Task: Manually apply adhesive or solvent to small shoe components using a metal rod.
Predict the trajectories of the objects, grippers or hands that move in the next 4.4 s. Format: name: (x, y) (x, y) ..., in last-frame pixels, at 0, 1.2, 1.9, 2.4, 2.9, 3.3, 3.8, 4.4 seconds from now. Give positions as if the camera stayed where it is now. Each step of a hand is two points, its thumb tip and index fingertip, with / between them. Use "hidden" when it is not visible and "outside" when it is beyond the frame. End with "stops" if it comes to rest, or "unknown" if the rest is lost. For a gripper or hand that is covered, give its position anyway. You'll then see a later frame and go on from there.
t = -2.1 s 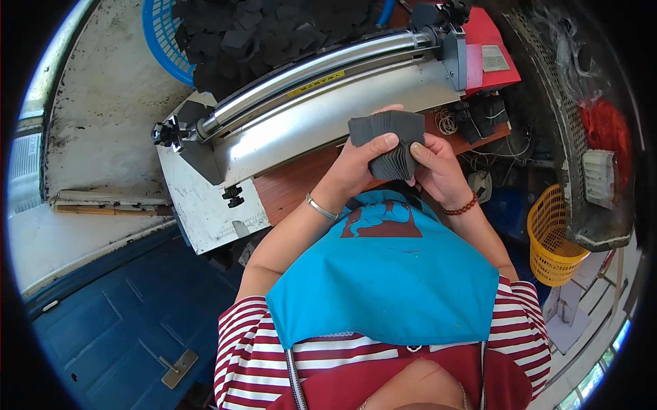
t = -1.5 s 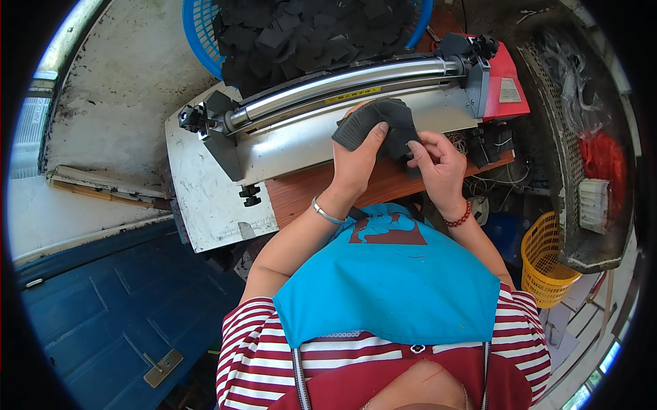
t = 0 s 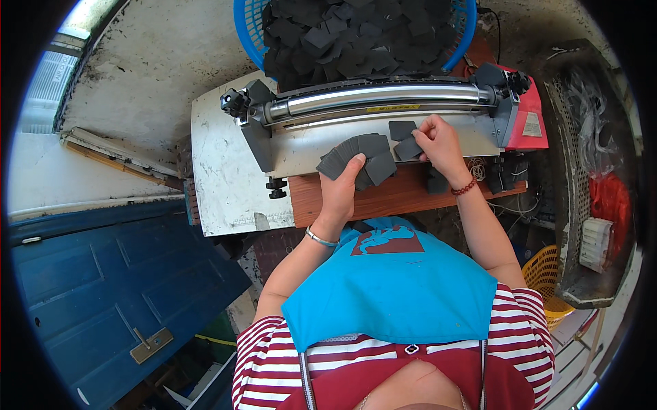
stack of dark grey shoe pieces: (357, 156) (366, 147) (350, 137) (351, 136) stops
left hand: (360, 157)/(358, 149) (367, 145)/(365, 135) (349, 135)/(351, 124) (349, 132)/(352, 120) (353, 129)/(349, 115) (353, 130)/(347, 116) (351, 128)/(352, 118) (350, 130)/(353, 121)
right hand: (413, 131)/(419, 133) (395, 155)/(396, 168) (394, 121)/(397, 141) (383, 144)/(392, 163) (384, 128)/(392, 148) (396, 134)/(406, 151) (399, 137)/(410, 151) (397, 143)/(403, 160)

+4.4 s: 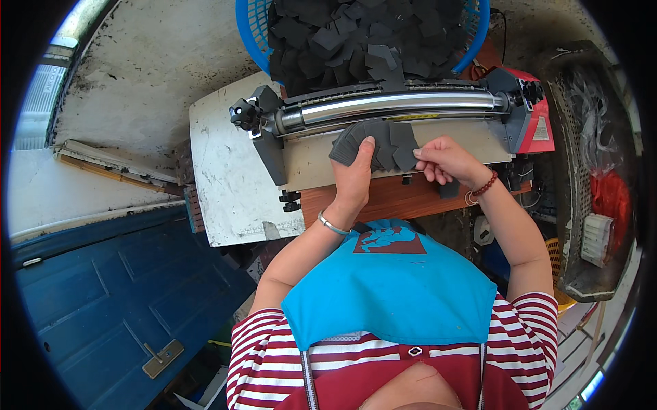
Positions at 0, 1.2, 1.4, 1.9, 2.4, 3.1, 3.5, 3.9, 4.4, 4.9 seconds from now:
left hand: (369, 140)/(372, 130) (371, 137)/(372, 125) (382, 136)/(382, 127) (380, 138)/(379, 127) (372, 140)/(374, 127) (375, 135)/(381, 127) (369, 134)/(377, 133) (378, 136)/(385, 135) (365, 135)/(372, 134) (371, 136)/(376, 134)
right hand: (415, 151)/(421, 169) (421, 143)/(430, 160) (411, 134)/(418, 152) (409, 131)/(420, 147) (415, 147)/(423, 163) (415, 132)/(423, 149) (404, 143)/(412, 159) (403, 135)/(412, 153) (402, 151)/(410, 166) (405, 151)/(413, 164)

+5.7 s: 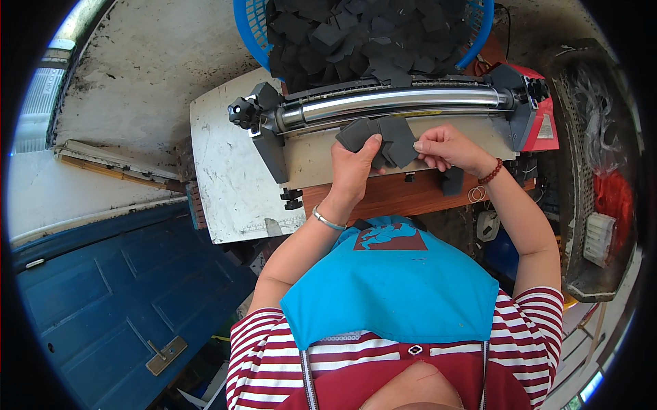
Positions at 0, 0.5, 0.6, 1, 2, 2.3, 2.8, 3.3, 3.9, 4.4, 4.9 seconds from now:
stack of dark grey shoe pieces: (366, 137) (367, 137) (369, 137) (368, 137) (383, 143) (382, 145) (378, 142) (372, 141) (382, 143) stops
left hand: (377, 135)/(378, 132) (365, 136)/(368, 133) (367, 135)/(370, 133) (372, 136)/(373, 132) (368, 134)/(386, 137) (368, 137)/(382, 139) (366, 135)/(375, 140) (357, 136)/(373, 135) (365, 138)/(380, 141) stops
right hand: (415, 144)/(425, 159) (420, 136)/(428, 150) (416, 128)/(424, 143) (416, 136)/(427, 151) (403, 150)/(409, 163) (407, 150)/(414, 165) (414, 131)/(423, 148) (418, 139)/(427, 154) (406, 146)/(417, 160) (397, 149)/(406, 163) (410, 127)/(416, 143)

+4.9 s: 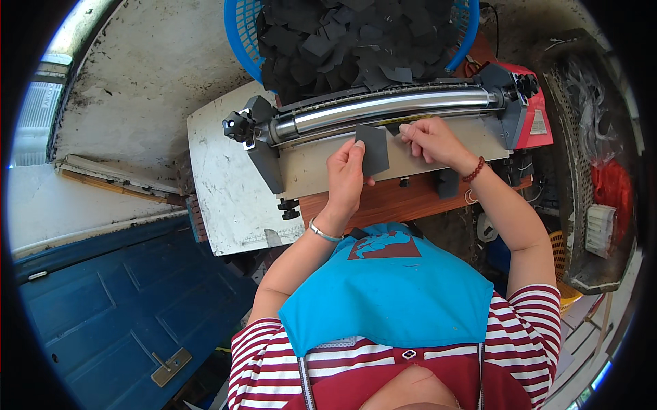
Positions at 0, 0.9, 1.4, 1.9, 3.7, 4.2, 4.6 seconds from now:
stack of dark grey shoe pieces: (373, 150) (400, 146) hidden hidden hidden hidden hidden
stack of dark grey shoe pieces: (448, 183) (448, 183) (448, 183) (444, 182) (428, 170) (413, 164) (401, 159)
left hand: (358, 141)/(374, 141) (374, 156)/(381, 144) (421, 208)/(429, 200) (449, 206)/(436, 189) (440, 173)/(441, 162) (426, 164)/(430, 158) (410, 156)/(414, 153)
right hand: (402, 131)/(409, 147) (405, 148)/(414, 164) (463, 172)/(464, 176) (445, 195)/(457, 185) (441, 183)/(440, 176) (449, 164)/(434, 169) (436, 170)/(426, 184)

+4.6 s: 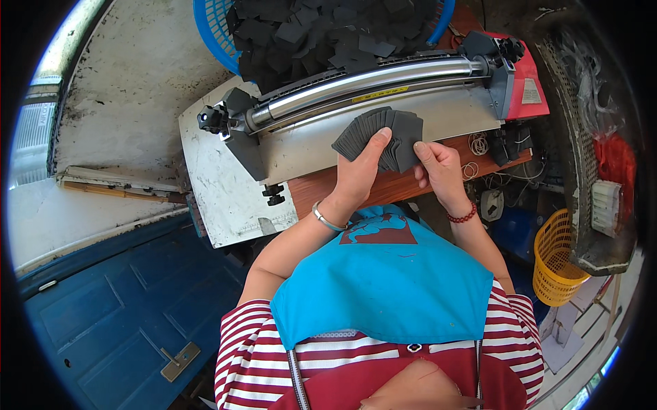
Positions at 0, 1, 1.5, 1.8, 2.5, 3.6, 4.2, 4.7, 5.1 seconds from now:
stack of dark grey shoe pieces: (379, 135) (341, 130) (335, 130) (333, 130) (324, 130) (331, 129) (331, 126) (347, 119) (338, 116)
left hand: (385, 130)/(390, 128) (339, 127)/(345, 123) (336, 126)/(341, 119) (332, 126)/(339, 119) (326, 127)/(332, 117) (333, 126)/(335, 117) (341, 123)/(340, 112) (351, 122)/(347, 109) (325, 117)/(324, 105)
right hand: (418, 145)/(410, 160) (377, 130)/(388, 146) (377, 115)/(390, 132) (375, 131)/(386, 145) (391, 120)/(400, 135) (382, 110)/(395, 126) (372, 120)/(382, 131) (378, 120)/(387, 130) (376, 115)/(385, 127)

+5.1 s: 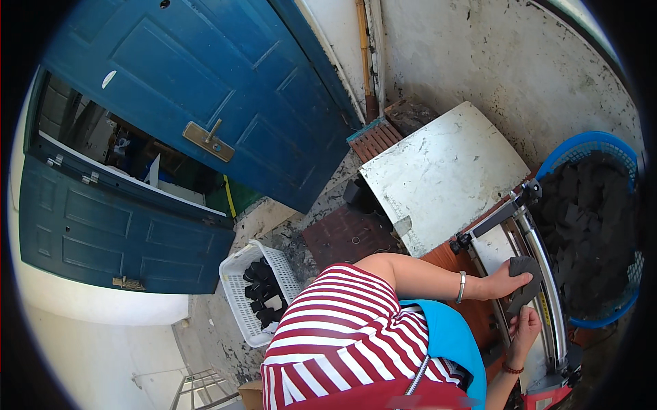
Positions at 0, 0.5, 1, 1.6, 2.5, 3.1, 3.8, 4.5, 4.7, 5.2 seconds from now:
stack of dark grey shoe pieces: (525, 281) (523, 280) (525, 294) (518, 279) (515, 283) (519, 282) (521, 288) (517, 286) (516, 288) (517, 293)
left hand: (530, 277)/(535, 271) (526, 271)/(527, 265) (529, 284)/(531, 277) (526, 282)/(528, 280) (522, 285)/(522, 287) (528, 287)/(526, 290) (528, 291)/(524, 294) (526, 297)/(521, 301) (525, 300)/(521, 302) (527, 305)/(520, 306)
right hand: (526, 307)/(518, 316) (526, 314)/(518, 327) (526, 316)/(517, 326) (523, 307)/(511, 318) (527, 318)/(517, 331) (536, 311)/(524, 324) (533, 313)/(522, 324) (531, 312)/(522, 321) (537, 315)/(528, 319) (516, 317)/(506, 324)

